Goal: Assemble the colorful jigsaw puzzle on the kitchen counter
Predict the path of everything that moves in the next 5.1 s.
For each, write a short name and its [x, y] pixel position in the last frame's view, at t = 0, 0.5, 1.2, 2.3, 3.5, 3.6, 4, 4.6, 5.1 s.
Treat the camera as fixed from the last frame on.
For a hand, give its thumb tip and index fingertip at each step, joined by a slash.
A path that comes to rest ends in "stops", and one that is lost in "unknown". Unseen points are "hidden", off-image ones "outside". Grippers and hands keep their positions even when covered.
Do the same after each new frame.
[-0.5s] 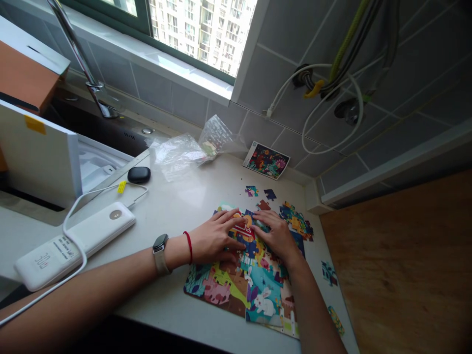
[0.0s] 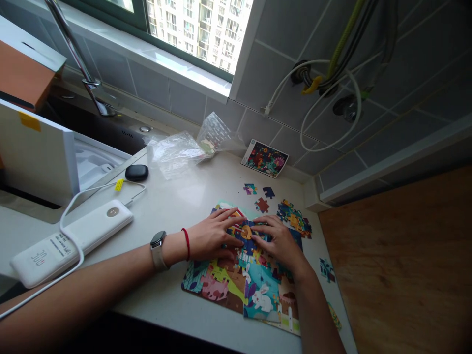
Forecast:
puzzle section with white rabbit: [267, 270] [267, 271] [267, 272] [272, 277] [272, 281] [272, 280] [276, 283] [273, 280] [270, 279]
left hand: [234, 258]/[245, 246] [234, 260]/[243, 248] [236, 261]/[242, 252] [231, 213]/[235, 209] [231, 252]/[242, 242] [230, 252]/[242, 242] [230, 253]/[241, 243] stops
right hand: [254, 235]/[248, 230] [252, 235]/[248, 229] [250, 233]/[247, 229] [280, 214]/[275, 211] [263, 241]/[265, 226] [263, 240]/[265, 227] [257, 242]/[260, 228] [255, 252]/[255, 242] [253, 252]/[256, 244]

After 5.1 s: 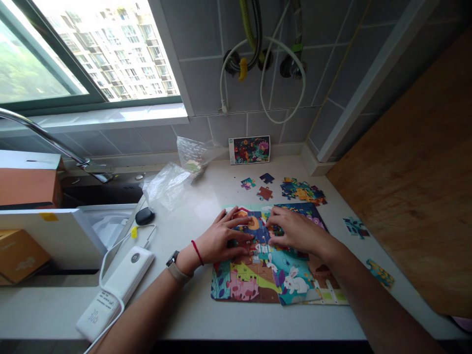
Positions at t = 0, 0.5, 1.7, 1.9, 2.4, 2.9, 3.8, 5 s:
left hand: [246, 253]/[253, 239] [246, 254]/[253, 240] [258, 255]/[264, 233] [267, 258]/[272, 237] [264, 258]/[270, 238] [264, 257]/[270, 237] [267, 256]/[273, 237] [258, 249]/[265, 240]
right hand: [270, 241]/[270, 233] [271, 241]/[269, 232] [274, 215]/[272, 209] [273, 220]/[270, 212] [275, 218]/[270, 204] [274, 234]/[267, 203] [289, 202]/[283, 194] [292, 224]/[282, 206]

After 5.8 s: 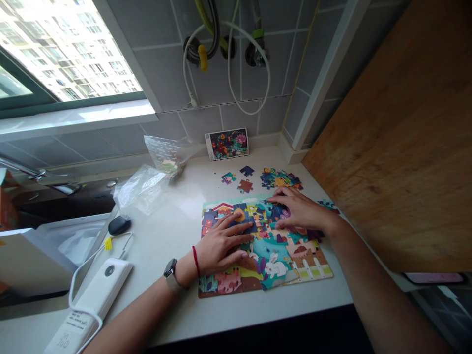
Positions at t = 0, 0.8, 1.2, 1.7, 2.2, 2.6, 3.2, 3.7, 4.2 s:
left hand: [248, 257]/[253, 239] [248, 258]/[254, 240] [249, 260]/[254, 241] [249, 260]/[255, 239] [257, 254]/[259, 231] stops
right hand: [276, 226]/[265, 201] [273, 228]/[266, 210] [274, 228]/[269, 218] [274, 228]/[269, 222] stops

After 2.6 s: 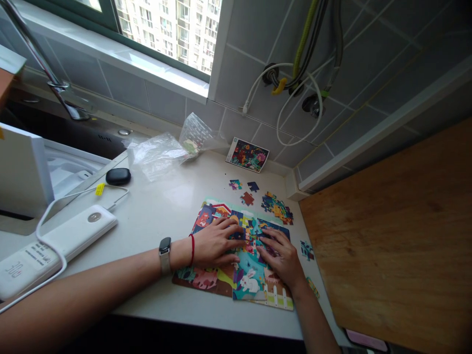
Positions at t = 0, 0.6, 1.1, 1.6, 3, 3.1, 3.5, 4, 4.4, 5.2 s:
puzzle section with white rabbit: [256, 262] [256, 262] [256, 262] [256, 262] [255, 262] [255, 262] [256, 265] [259, 264] [262, 272] [258, 268]
left hand: [242, 263]/[250, 244] [240, 263]/[249, 245] [239, 261]/[250, 244] [240, 262]/[249, 244] [239, 258]/[246, 245] [239, 258]/[246, 245] [239, 257]/[245, 245] [231, 234]/[237, 231] [203, 222]/[209, 217] [201, 241]/[209, 230]
right hand: [260, 246]/[258, 240] [260, 246]/[256, 241] [259, 246]/[255, 240] [258, 245]/[255, 241] [274, 266]/[271, 251] [275, 266]/[270, 251] [302, 275]/[295, 261] [292, 280]/[277, 266] [289, 282]/[283, 264] [218, 299]/[237, 266]

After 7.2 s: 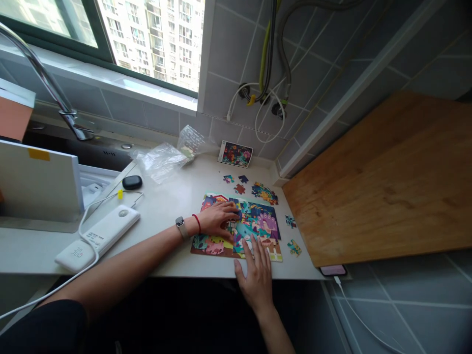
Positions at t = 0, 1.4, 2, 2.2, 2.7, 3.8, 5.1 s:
left hand: [233, 239]/[241, 220] [231, 244]/[238, 231] [232, 245]/[239, 231] [232, 245]/[239, 231] [232, 243]/[238, 230] [235, 240]/[243, 214] [228, 243]/[236, 228]
right hand: [238, 260]/[242, 239] [267, 227]/[265, 219] [268, 197]/[268, 192] [275, 195]/[274, 192] [278, 198]/[277, 190] [266, 192]/[268, 186] [238, 247]/[237, 234]

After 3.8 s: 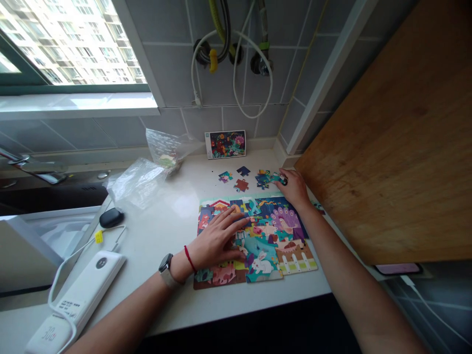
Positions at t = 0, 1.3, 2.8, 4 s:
left hand: [246, 259]/[250, 220] [239, 263]/[246, 240] [244, 268]/[244, 247] [242, 271]/[241, 249]
right hand: [275, 179]/[276, 171] [252, 269]/[246, 252] [267, 285]/[257, 259] [268, 289]/[257, 263]

